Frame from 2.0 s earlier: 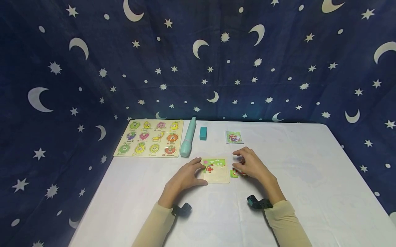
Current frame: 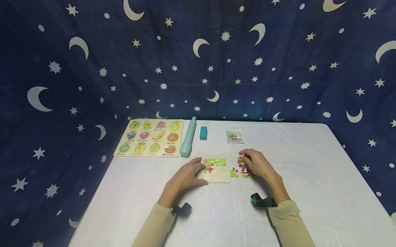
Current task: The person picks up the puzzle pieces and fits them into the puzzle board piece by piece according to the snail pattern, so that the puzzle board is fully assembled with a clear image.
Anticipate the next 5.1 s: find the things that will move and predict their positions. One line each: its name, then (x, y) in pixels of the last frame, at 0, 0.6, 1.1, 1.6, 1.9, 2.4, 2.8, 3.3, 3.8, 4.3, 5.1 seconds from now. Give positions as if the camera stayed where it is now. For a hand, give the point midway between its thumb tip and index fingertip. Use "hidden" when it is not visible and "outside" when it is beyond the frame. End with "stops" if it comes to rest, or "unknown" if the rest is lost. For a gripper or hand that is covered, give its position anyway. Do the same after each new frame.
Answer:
red snail shell centre puzzle piece: (241, 162) (234, 162) (225, 166) (217, 169) stops
right hand: (243, 157) (235, 159) (227, 162) (220, 166) (218, 166) (217, 168) (215, 169) (215, 170) (215, 170) (215, 170) (223, 169)

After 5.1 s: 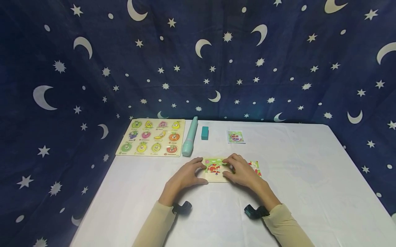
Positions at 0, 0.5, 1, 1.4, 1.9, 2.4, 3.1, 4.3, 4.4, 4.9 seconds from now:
green corner puzzle piece with red edge: (235, 173) (235, 173) (236, 171) (236, 171) (236, 171) (233, 169) (219, 170) (211, 175) stops
right hand: (224, 169) (234, 171) (236, 172) (236, 172) (237, 170) (235, 166) (220, 168) (210, 173) stops

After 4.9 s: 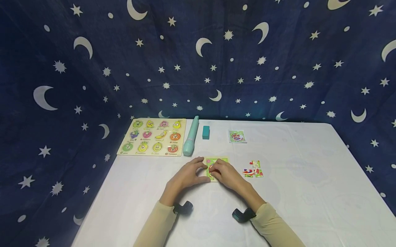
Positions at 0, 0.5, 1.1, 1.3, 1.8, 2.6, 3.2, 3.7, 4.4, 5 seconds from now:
right hand: (211, 174) (212, 173) (218, 169) (221, 168) (227, 171) (239, 166) (251, 162) (259, 162) (260, 164) (262, 161)

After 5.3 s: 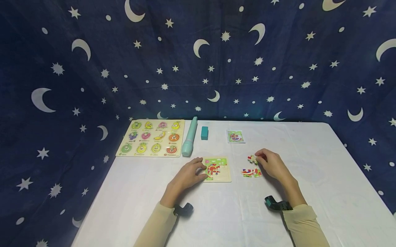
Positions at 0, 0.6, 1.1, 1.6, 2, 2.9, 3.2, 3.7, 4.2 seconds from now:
green and white puzzle piece with red spots: (252, 160) (241, 158) (232, 161) (225, 166) (223, 167) stops
right hand: (259, 158) (247, 156) (237, 158) (229, 163) (227, 166) (223, 170) (223, 169) (225, 167) (232, 168)

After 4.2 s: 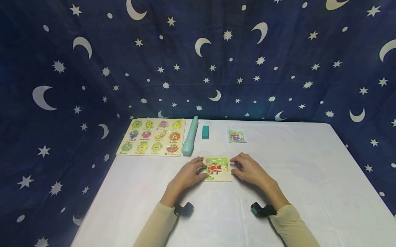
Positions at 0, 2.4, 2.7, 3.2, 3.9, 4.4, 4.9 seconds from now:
red and purple striped puzzle piece: hidden (245, 170) (240, 170) (230, 172) (221, 174) (217, 175) (216, 175)
right hand: (233, 168) (249, 170) (243, 170) (234, 170) (225, 173) (219, 174) (217, 176)

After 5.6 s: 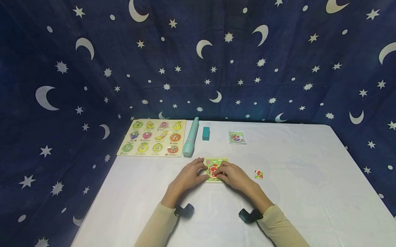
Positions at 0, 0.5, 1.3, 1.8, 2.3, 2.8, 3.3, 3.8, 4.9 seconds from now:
red, white and green corner puzzle piece: (259, 175) (259, 175) (259, 175) (259, 175) (259, 175) (259, 174) (259, 174) (260, 174) (230, 169)
right hand: (216, 177) (220, 174) (237, 174) (245, 176) (253, 177) (258, 176) (260, 177) (260, 176) (230, 167)

